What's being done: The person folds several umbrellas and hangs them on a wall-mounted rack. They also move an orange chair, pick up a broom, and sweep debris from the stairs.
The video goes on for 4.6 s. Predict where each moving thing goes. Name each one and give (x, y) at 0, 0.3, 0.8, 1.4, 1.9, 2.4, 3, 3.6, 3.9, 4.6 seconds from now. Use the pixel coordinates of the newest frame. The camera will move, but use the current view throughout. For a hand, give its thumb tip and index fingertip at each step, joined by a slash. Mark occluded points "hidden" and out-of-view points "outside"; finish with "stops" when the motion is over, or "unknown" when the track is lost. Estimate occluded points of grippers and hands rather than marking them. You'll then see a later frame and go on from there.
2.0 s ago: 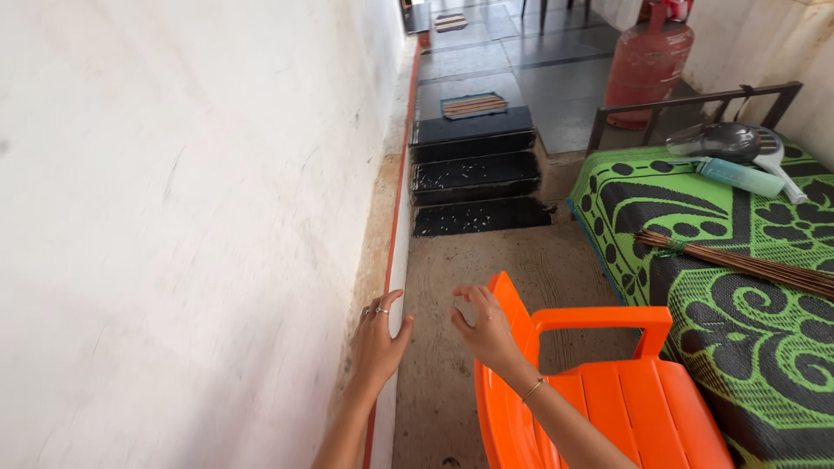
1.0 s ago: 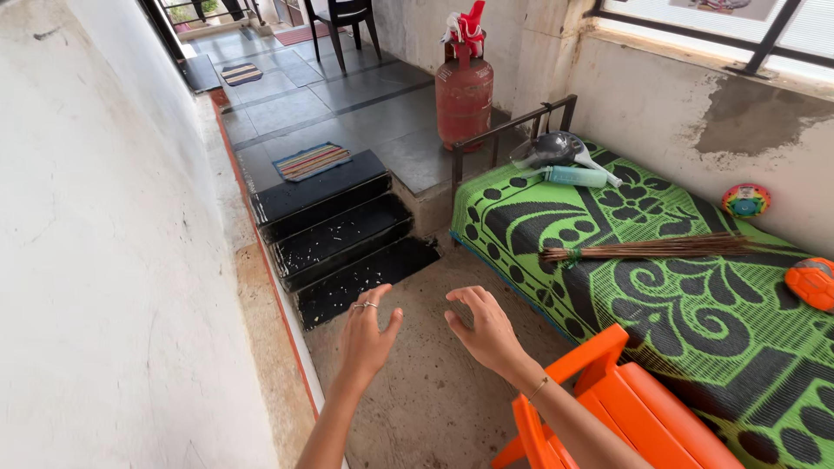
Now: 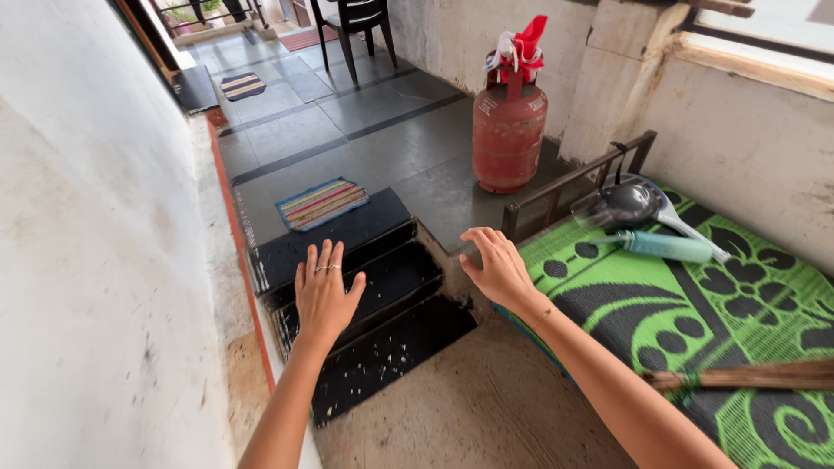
red and white umbrella: (519, 51) (519, 51) (519, 51) (519, 51) (546, 47) (549, 62) (622, 67) (652, 61) (662, 124) (763, 246)
left hand: (360, 275)/(337, 246) (350, 213)/(332, 188) (391, 146)/(380, 122) (465, 107)/(460, 85) (535, 53)/(526, 68) (545, 102)/(542, 101) (563, 143)/(566, 124) (649, 4)/outside (667, 68)/(699, 78) (774, 195)/(800, 208)
right hand: (462, 256)/(466, 239) (447, 193)/(452, 165) (479, 138)/(489, 101) (529, 117)/(541, 97) (543, 109)/(554, 98) (565, 93)/(561, 100) (584, 120)/(595, 130) (602, 152)/(617, 150) (592, 198)/(599, 203) (639, 366)/(691, 391)

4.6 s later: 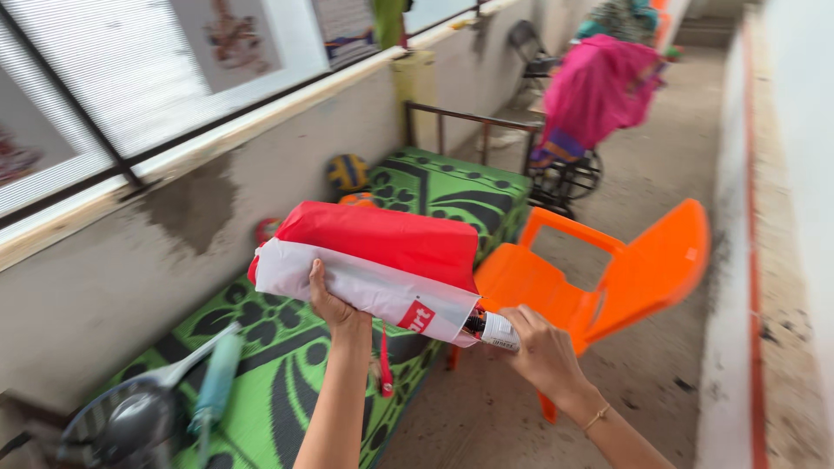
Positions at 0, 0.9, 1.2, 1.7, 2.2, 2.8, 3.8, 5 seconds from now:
red and white umbrella: (375, 274) (618, 194) (674, 188) (706, 148) (685, 121) (649, 119) (635, 83) (544, 56)
left hand: (319, 263)/(321, 254) (588, 167)/(599, 165) (653, 163)/(653, 165) (684, 129)/(682, 137) (643, 112)/(644, 109) (619, 111)/(617, 115) (599, 75)/(598, 82) (519, 60)/(518, 67)
right hand: (490, 356)/(502, 321) (681, 302)/(694, 304) (748, 287)/(769, 265) (779, 223)/(796, 206) (748, 173)/(747, 182) (698, 141)/(690, 150) (638, 71)/(635, 66) (554, 61)/(558, 60)

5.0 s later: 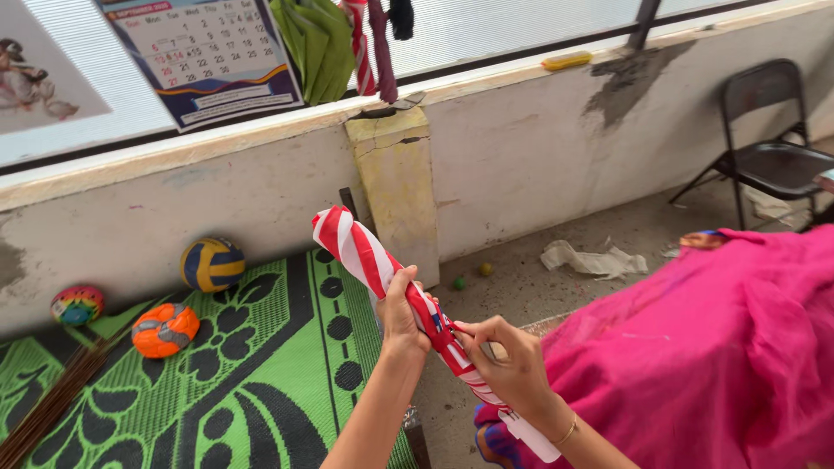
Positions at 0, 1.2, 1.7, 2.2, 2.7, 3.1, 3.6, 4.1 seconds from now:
red and white umbrella: (424, 319) (332, 230) (262, 233) (215, 257) (176, 292) (150, 352) outside (126, 433)
left hand: (411, 267)/(408, 280) (313, 200)/(312, 210) (239, 208)/(237, 217) (183, 240)/(180, 247) (136, 277)/(141, 286) (114, 335)/(124, 347) outside outside
right hand: (463, 336)/(478, 339) (355, 230)/(357, 226) (293, 227)/(290, 229) (241, 245)/(239, 252) (210, 269)/(205, 290) (204, 333)/(203, 349) (252, 373)/(243, 378) (209, 255)/(212, 266)

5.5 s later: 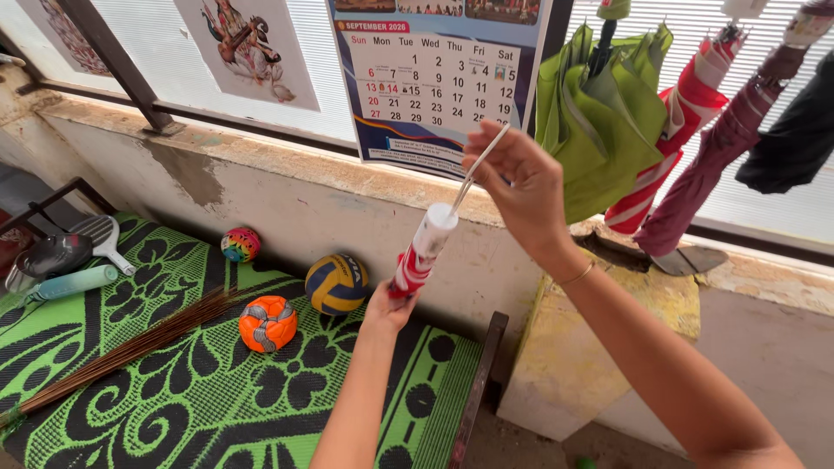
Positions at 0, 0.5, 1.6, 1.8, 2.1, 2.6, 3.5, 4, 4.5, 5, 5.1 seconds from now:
red and white umbrella: (417, 261) (603, 279) outside outside outside outside stops
green umbrella: (599, 120) (599, 120) (599, 120) (599, 120) (599, 120) (599, 120) (599, 120) (592, 136) (580, 187) (559, 164) (549, 166)
left hand: (395, 277)/(405, 272) (495, 204)/(490, 176) outside outside outside outside (500, 185)/(492, 156) (561, 218)/(557, 195) (485, 204)/(529, 205) (536, 217)/(535, 200) (523, 216)/(533, 203)
right hand: (472, 164)/(481, 124) (665, 76)/(697, 32) outside outside outside outside (566, 218)/(593, 183) (599, 201)/(594, 198) (628, 247)/(615, 240) (609, 254)/(587, 235) (601, 258)/(579, 251)

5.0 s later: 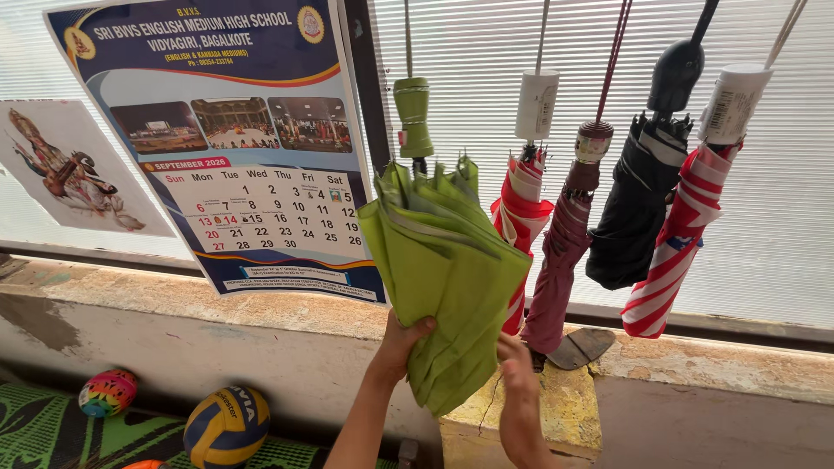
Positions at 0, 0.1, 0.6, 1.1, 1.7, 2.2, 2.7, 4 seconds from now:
green umbrella: (440, 267) (433, 270) (432, 288) (437, 278) (450, 268) (438, 259) (428, 238) (420, 315)
left hand: (432, 321)/(434, 296) (421, 321)/(434, 300) (436, 337)/(451, 316) (463, 344)/(442, 306) (455, 331)/(452, 304) (448, 321)/(446, 301) (415, 291)/(390, 267) outside
right hand: (504, 355)/(485, 331) (505, 350)/(487, 340) (474, 385)/(453, 377) (456, 381)/(468, 365) (436, 380)/(437, 349) (428, 373)/(449, 333) (457, 360)/(461, 344) (209, 467)/(189, 435)

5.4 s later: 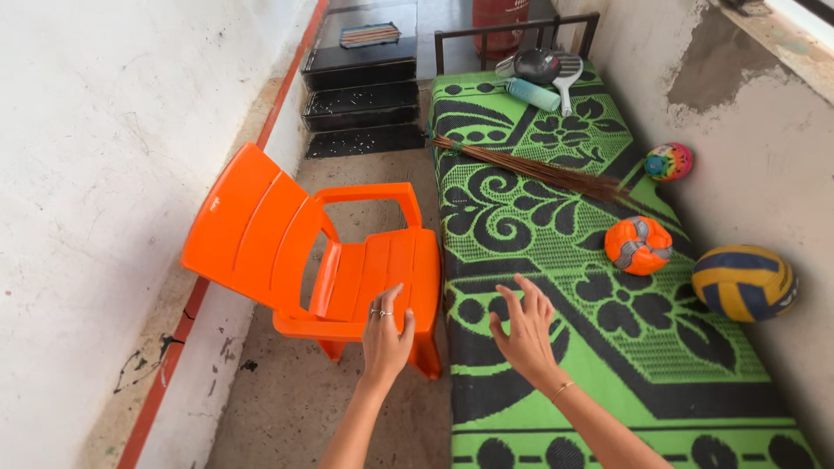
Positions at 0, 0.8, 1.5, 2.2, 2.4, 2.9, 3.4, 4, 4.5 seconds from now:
orange plastic armchair: (332, 271) (332, 271) (332, 271) (332, 271) (332, 271) (332, 271) (341, 293) (337, 307) (349, 340)
left hand: (408, 311)/(399, 285) (405, 343)/(401, 321) (443, 323)/(445, 306) (414, 320)/(423, 302) (371, 326)/(380, 304) (202, 228)/(178, 194) (237, 250)/(241, 251) (239, 271)/(247, 277) (267, 250)/(284, 248)
right hand: (494, 311)/(499, 284) (473, 363)/(483, 337) (499, 363)/(519, 341) (441, 363)/(457, 338) (386, 369)/(403, 341) (210, 295)/(222, 262) (172, 291)/(196, 259) (162, 344)/(194, 307) (290, 337)/(289, 328)

